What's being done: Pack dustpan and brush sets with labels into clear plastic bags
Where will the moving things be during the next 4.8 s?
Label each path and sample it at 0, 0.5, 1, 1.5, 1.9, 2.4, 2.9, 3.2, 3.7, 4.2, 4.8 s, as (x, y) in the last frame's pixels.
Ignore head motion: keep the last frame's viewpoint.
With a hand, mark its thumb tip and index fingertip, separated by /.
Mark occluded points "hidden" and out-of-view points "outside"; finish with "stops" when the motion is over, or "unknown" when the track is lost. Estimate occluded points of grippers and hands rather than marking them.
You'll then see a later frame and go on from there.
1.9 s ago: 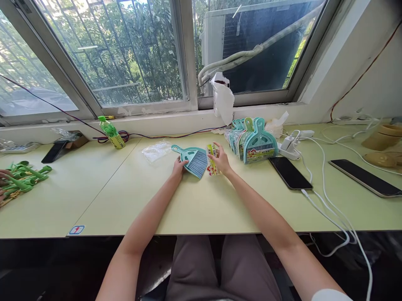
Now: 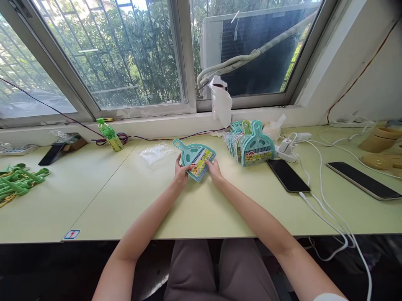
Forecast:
teal dustpan: (195, 160) (194, 161) (195, 160) (204, 157) (203, 157) (201, 159) (193, 168) (193, 167) (188, 165) (190, 160) (197, 155)
teal hand brush: (194, 156) (193, 157) (194, 156) (203, 154) (202, 155) (200, 156) (192, 167) (192, 164) (188, 162) (189, 156) (195, 153)
colorful paper label: (200, 163) (200, 163) (201, 163) (210, 157) (209, 157) (207, 159) (201, 165) (199, 164) (195, 164) (198, 160) (201, 158)
clear plastic bag: (156, 154) (156, 154) (156, 154) (153, 152) (165, 156) (165, 157) (161, 157) (161, 151) (168, 149) (177, 148) (187, 147)
left hand: (194, 166)/(182, 154) (195, 168)/(184, 154) (195, 165)/(185, 151) (161, 164)/(159, 155) (176, 164)/(181, 163) (168, 164)/(171, 163) (167, 163)/(167, 165) (165, 157)/(166, 157) (173, 157)/(175, 156) (170, 151)/(172, 152) (184, 156)/(188, 156)

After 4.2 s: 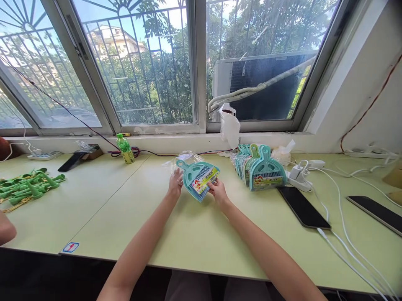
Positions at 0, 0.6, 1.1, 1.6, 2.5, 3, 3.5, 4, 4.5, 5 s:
teal dustpan: (198, 178) (205, 174) (205, 172) (205, 172) (210, 175) (211, 175) (208, 174) (207, 173) (209, 174) (216, 169)
teal hand brush: (197, 175) (203, 171) (204, 169) (204, 169) (209, 172) (209, 172) (206, 171) (205, 170) (207, 171) (214, 166)
colorful paper label: (205, 180) (209, 178) (209, 177) (209, 177) (212, 182) (213, 183) (210, 181) (210, 180) (212, 179) (218, 174)
clear plastic bag: (186, 166) (196, 165) (197, 163) (198, 165) (209, 170) (210, 171) (208, 170) (207, 167) (209, 168) (216, 166)
left hand: (179, 168)/(181, 169) (192, 173)/(196, 174) (195, 174)/(198, 175) (201, 180)/(198, 173) (205, 184)/(201, 174) (205, 186)/(200, 174) (202, 183)/(197, 173) (201, 182)/(196, 174) (202, 181)/(199, 174) (210, 185)/(212, 183)
right hand: (206, 181)/(210, 179) (209, 180)/(213, 178) (208, 178)/(222, 170) (211, 177)/(226, 171) (222, 172)/(230, 172) (224, 171)/(225, 171) (221, 172)/(229, 171) (215, 176)/(221, 178) (217, 175)/(218, 175) (224, 174)/(225, 173)

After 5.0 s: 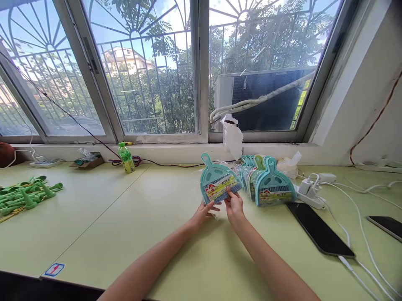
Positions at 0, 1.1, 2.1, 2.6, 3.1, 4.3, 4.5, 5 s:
teal dustpan: (219, 181) (212, 186) (213, 186) (204, 184) (199, 189) (211, 185) (210, 185) (205, 184)
teal hand brush: (217, 177) (210, 182) (211, 183) (203, 180) (199, 185) (211, 182) (210, 181) (206, 181)
colorful paper label: (221, 186) (214, 191) (215, 192) (205, 189) (200, 193) (210, 191) (210, 192) (204, 192)
clear plastic bag: (219, 178) (211, 192) (212, 191) (203, 187) (199, 192) (210, 187) (209, 187) (205, 187)
left hand: (213, 199)/(214, 196) (206, 195)/(203, 191) (209, 196)/(205, 191) (197, 191)/(195, 187) (190, 190)/(192, 187) (203, 203)/(198, 181) (200, 193)/(202, 191) (191, 189)/(182, 180)
right hand: (227, 187)/(228, 186) (221, 191)/(223, 189) (220, 192)/(223, 190) (218, 187)/(218, 194) (217, 197)/(215, 188) (223, 192)/(223, 187) (222, 192)/(222, 186) (216, 192)/(219, 185)

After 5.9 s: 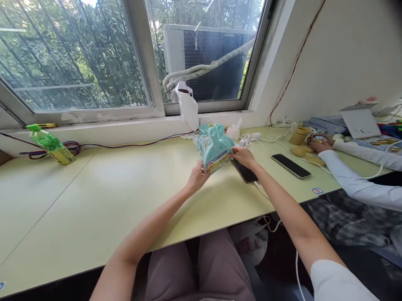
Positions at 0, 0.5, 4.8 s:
teal dustpan: (217, 151) (228, 146) (226, 145)
teal hand brush: (217, 149) (228, 145) hidden
colorful paper label: (219, 162) (228, 155) hidden
clear plastic bag: (217, 156) (228, 150) (224, 149)
left hand: (210, 172)/(207, 164) (217, 161)/(216, 152) unknown
right hand: (228, 154)/(228, 153) (240, 150)/(238, 150) (231, 129)/(232, 130)

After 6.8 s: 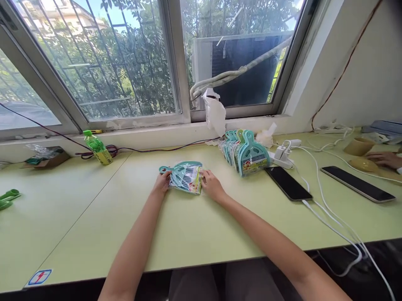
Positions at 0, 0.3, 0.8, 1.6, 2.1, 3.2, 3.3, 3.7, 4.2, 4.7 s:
teal dustpan: (185, 176) (188, 175) (195, 176) (205, 166) (201, 171) (178, 168) (178, 169) (179, 167) (198, 173) (208, 169)
teal hand brush: (185, 176) (188, 174) (194, 175) (205, 164) (200, 169) (180, 168) (180, 169) (182, 167) (201, 173) (210, 170)
colorful paper label: (196, 181) (200, 177) (207, 177) (218, 165) (212, 169) (212, 176) (213, 171) (219, 170) (228, 168) (228, 168)
clear plastic bag: (187, 178) (191, 176) (198, 178) (147, 169) stops
left hand: (174, 171)/(172, 168) (175, 170)/(173, 166) (185, 176)/(184, 172) (164, 170)/(163, 172) (135, 171)/(125, 171) (168, 167)/(169, 175) (168, 168)/(168, 175) (171, 168)/(171, 178) (196, 179)/(194, 172) (201, 181)/(203, 173)
right hand: (204, 180)/(198, 174) (204, 174)/(205, 171) (206, 174)/(209, 168) (220, 164)/(222, 159) (214, 166)/(217, 160) (213, 175)/(211, 162) (211, 181)/(205, 169) (223, 171)/(213, 163) (201, 175)/(203, 176) (206, 171)/(207, 172)

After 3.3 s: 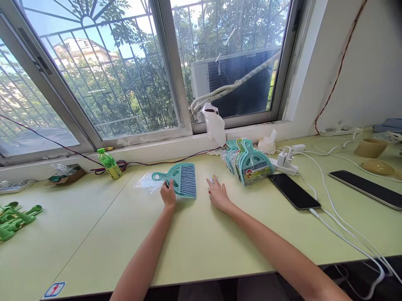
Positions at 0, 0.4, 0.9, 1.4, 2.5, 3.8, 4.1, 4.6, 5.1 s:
teal dustpan: (182, 180) (182, 178) (200, 184) (209, 179) (185, 200) (182, 200) (182, 199) (183, 198) (212, 207)
teal hand brush: (183, 180) (184, 178) (202, 184) (211, 180) (211, 194) (219, 196) (219, 196) (223, 200) (212, 204)
colorful paper label: (215, 181) (219, 180) (226, 178) stops
left hand: (171, 179)/(172, 187) (174, 180)/(174, 189) (197, 189)/(195, 183) (203, 192)/(204, 183) (179, 189)/(181, 191) (170, 182)/(172, 181) (176, 186)/(172, 180) (175, 186)/(173, 190) (200, 200)/(194, 204)
right hand: (214, 191)/(208, 179) (225, 181)/(215, 173) (202, 185)/(204, 187) (208, 181)/(209, 182) (203, 183)/(213, 190) (220, 182)/(225, 186) (216, 188)/(223, 188) (218, 190)/(223, 189) (207, 193)/(212, 192)

